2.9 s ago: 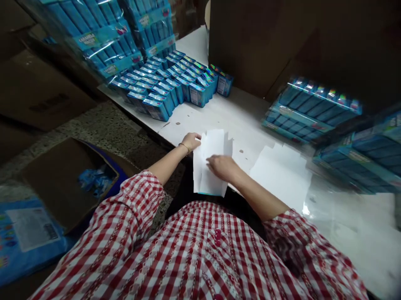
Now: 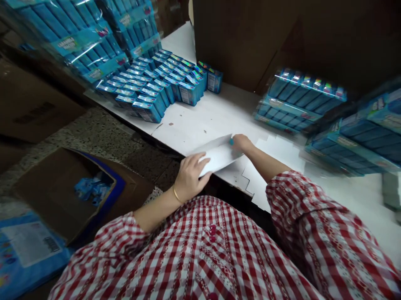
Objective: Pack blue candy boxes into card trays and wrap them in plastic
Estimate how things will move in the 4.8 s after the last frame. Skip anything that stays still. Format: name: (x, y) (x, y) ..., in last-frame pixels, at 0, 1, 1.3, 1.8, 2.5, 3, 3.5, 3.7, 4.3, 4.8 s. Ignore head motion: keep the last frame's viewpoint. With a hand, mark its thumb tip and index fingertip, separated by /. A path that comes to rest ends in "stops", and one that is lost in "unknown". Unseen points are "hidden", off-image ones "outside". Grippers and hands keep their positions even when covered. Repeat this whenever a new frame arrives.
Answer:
white and blue card tray: (217, 156) (215, 148) (214, 149) (215, 153) (217, 157) (217, 158) (218, 157) (216, 154) (210, 145) (210, 145)
left hand: (209, 171)/(211, 156) (210, 157)/(204, 156) (202, 129)/(202, 129) (203, 146)/(204, 140) (205, 149)/(208, 141) (204, 148)/(205, 148) (205, 152)/(206, 150) (204, 156)/(203, 152) (207, 135)/(198, 126) (178, 109)/(172, 101)
right hand: (230, 148)/(230, 145) (218, 160)/(220, 156) (231, 142)/(228, 142) (228, 147)/(225, 141) (224, 150)/(219, 142) (227, 150)/(224, 150) (239, 148)/(239, 148) (232, 135)/(230, 134) (210, 125)/(220, 113) (217, 82)/(218, 73)

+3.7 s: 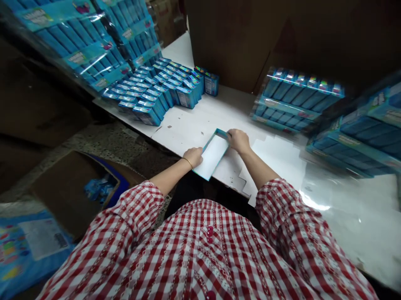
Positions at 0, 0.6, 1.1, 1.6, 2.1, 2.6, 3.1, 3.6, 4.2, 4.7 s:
white and blue card tray: (212, 155) (207, 148) (212, 158) stops
blue candy box: (211, 85) (211, 85) (211, 85) (191, 106) (192, 107) (193, 105) (193, 108) (195, 103) (208, 137) (206, 138)
bunch of three blue candy boxes: (187, 92) (187, 92) (187, 92) (187, 92) (192, 90) (192, 88) (192, 93) (190, 88) (202, 120) (204, 121)
left hand: (200, 156)/(200, 153) (202, 136)/(194, 127) (175, 112)/(170, 105) (177, 93)/(176, 93) (193, 112)/(179, 91) (193, 108)/(181, 84) (193, 115)/(182, 86) unknown
right hand: (228, 135)/(226, 135) (206, 126)/(216, 115) (213, 84)/(215, 76) (186, 101)/(188, 88) (191, 98)/(186, 87) (193, 86)/(196, 78) (194, 91)/(196, 80) (200, 79)/(197, 81) (212, 114)/(204, 115) (219, 120)/(220, 114)

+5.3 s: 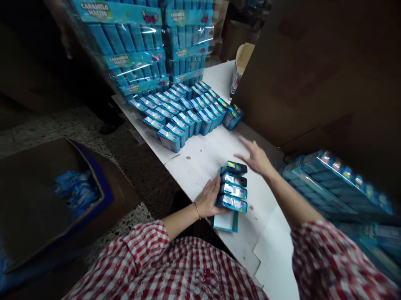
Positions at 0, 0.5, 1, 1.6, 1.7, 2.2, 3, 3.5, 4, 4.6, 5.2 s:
white and blue card tray: (227, 212) (227, 212) (222, 199) (223, 200) (223, 197) (223, 197) (238, 222) stops
blue candy box: (234, 203) (233, 196) (234, 204) (234, 204) (234, 204) (232, 202) (242, 221) stops
bunch of three blue candy boxes: (234, 179) (233, 175) (237, 188) (237, 188) (237, 188) (240, 185) (247, 197) stops
pair of blue candy boxes: (233, 117) (234, 125) (241, 230) (227, 220) (225, 215) (223, 213) (238, 245) stops
clear plastic bag: hidden hidden hidden hidden hidden outside outside outside outside (262, 197) (259, 166)
left hand: (229, 214)/(221, 176) (227, 208)/(221, 175) (217, 223)/(217, 203) (212, 225)/(215, 208) (210, 222)/(215, 207) (230, 188)/(230, 182) (235, 220)/(230, 196) (251, 268)/(250, 246) (270, 269)/(276, 261) (235, 178)/(236, 173) (233, 156)/(234, 155)
right hand: (232, 156)/(235, 138) (233, 126)/(244, 111) (245, 260)/(266, 235) (221, 239)/(223, 215) (218, 233)/(223, 207) outside/(311, 286) outside outside (282, 278)/(277, 264) (291, 194)/(286, 185) (273, 172)/(271, 172)

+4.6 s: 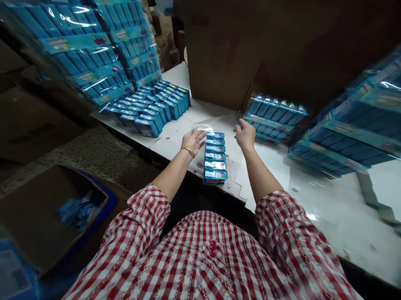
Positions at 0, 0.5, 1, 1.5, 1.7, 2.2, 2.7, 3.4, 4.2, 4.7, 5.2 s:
white and blue card tray: (215, 163) (215, 163) (215, 163) (211, 177) (211, 177) (211, 173) (211, 170) (210, 172) (211, 172) (213, 163) (209, 167)
blue candy box: (216, 157) (216, 157) (216, 157) (211, 173) (211, 174) (211, 169) (211, 167) (210, 168) (210, 167) hidden hidden
bunch of three blue candy boxes: (216, 142) (216, 142) (216, 142) (212, 155) (211, 156) (211, 153) (210, 151) (209, 151) (208, 151) (209, 150) (205, 154)
pair of blue candy boxes: (216, 171) (216, 171) (216, 171) (211, 188) (211, 189) (211, 185) (211, 181) (211, 184) (211, 183) hidden hidden
clear plastic bag: (216, 129) (212, 114) (212, 122) (210, 131) (211, 136) (211, 134) (209, 132) (209, 134) (206, 133) (201, 134) (199, 136)
left hand: (197, 126)/(199, 125) (195, 117)/(198, 118) (201, 131)/(203, 131) (200, 145)/(203, 147) (199, 154)/(192, 145) (199, 147)/(200, 150) (199, 143)/(199, 145) (198, 155)/(198, 154) (199, 149)/(198, 148) (201, 148)/(199, 150) (198, 157)/(197, 158)
right hand: (237, 123)/(236, 121) (227, 118)/(227, 119) (222, 130)/(221, 132) (222, 145)/(220, 147) (223, 155)/(227, 150) (222, 148)/(220, 148) (223, 142)/(220, 144) (222, 156)/(220, 155) (221, 153)/(220, 150) (220, 155)/(222, 151) unknown

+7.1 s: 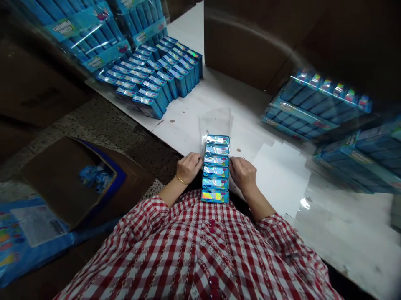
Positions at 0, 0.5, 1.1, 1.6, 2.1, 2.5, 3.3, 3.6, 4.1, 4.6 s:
white and blue card tray: (216, 172) (215, 175) (214, 177) (215, 173) (214, 175) (215, 161) (216, 148) (218, 145) (205, 137) (207, 136)
blue candy box: (216, 172) (215, 175) (215, 176) (215, 174) (214, 176) (215, 161) (216, 146) (217, 143) (199, 132) (198, 129)
bunch of three blue candy boxes: (217, 150) (219, 153) (218, 154) (218, 153) (218, 155) (220, 143) (221, 130) (222, 128) (215, 123) (215, 122)
pair of blue candy boxes: (216, 190) (212, 194) (212, 195) (213, 192) (212, 195) (212, 178) (211, 160) (213, 157) (187, 139) (185, 136)
clear plastic bag: (216, 136) (220, 137) (218, 144) (219, 145) (216, 162) (216, 152) (217, 142) (218, 141) (203, 132) (206, 132)
left hand: (201, 158)/(200, 160) (203, 162)/(203, 162) (199, 174)/(201, 172) (198, 173)/(196, 177) (193, 201)/(189, 206) (194, 178)/(195, 182) (198, 173)/(199, 175) (198, 172)/(199, 175) (174, 143)/(176, 143) (178, 147)/(176, 138)
right hand: (231, 161)/(230, 163) (231, 166)/(229, 168) (229, 182)/(228, 181) (230, 179)/(231, 185) unknown

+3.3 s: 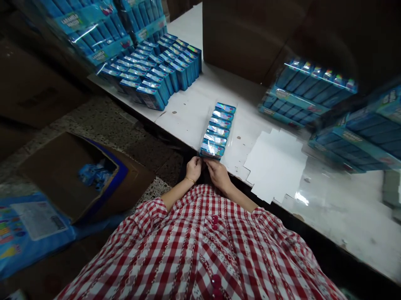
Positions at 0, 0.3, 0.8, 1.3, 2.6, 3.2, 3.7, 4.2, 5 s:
white and blue card tray: (217, 137) (219, 134) (207, 127) (208, 127) (203, 126) (234, 100) (323, 80) (323, 76) (323, 76)
blue candy box: (218, 132) (219, 129) (201, 120) (201, 117) (195, 117) (245, 68) (355, 39) (367, 37) hidden
bunch of three blue candy boxes: (222, 116) (224, 113) (217, 110) (216, 109) (210, 107) (275, 68) (389, 45) outside hidden
pair of blue candy boxes: (214, 146) (215, 142) (190, 127) (188, 124) (182, 124) (223, 68) (331, 31) (341, 32) hidden
clear plastic bag: (218, 132) (219, 130) (204, 123) (207, 123) (201, 123) (237, 83) (346, 53) (335, 55) (335, 55)
flat white card blank: (276, 166) (276, 166) (276, 166) (276, 166) (276, 166) (276, 166) (276, 166) (276, 166) (223, 142)
left hand: (201, 160)/(202, 162) (202, 159)/(202, 162) (177, 130)/(179, 132) (181, 135)/(179, 128) (166, 121)/(171, 126) (213, 42)/(208, 48) outside (262, 103)/(260, 104) (207, 160)/(207, 162)
right hand: (207, 165)/(201, 161) (207, 162)/(202, 160) (247, 104)/(245, 103) (227, 119)/(228, 118) (227, 104)/(227, 111) (299, 50)/(300, 60) outside (265, 196)/(267, 173) (219, 178)/(212, 169)

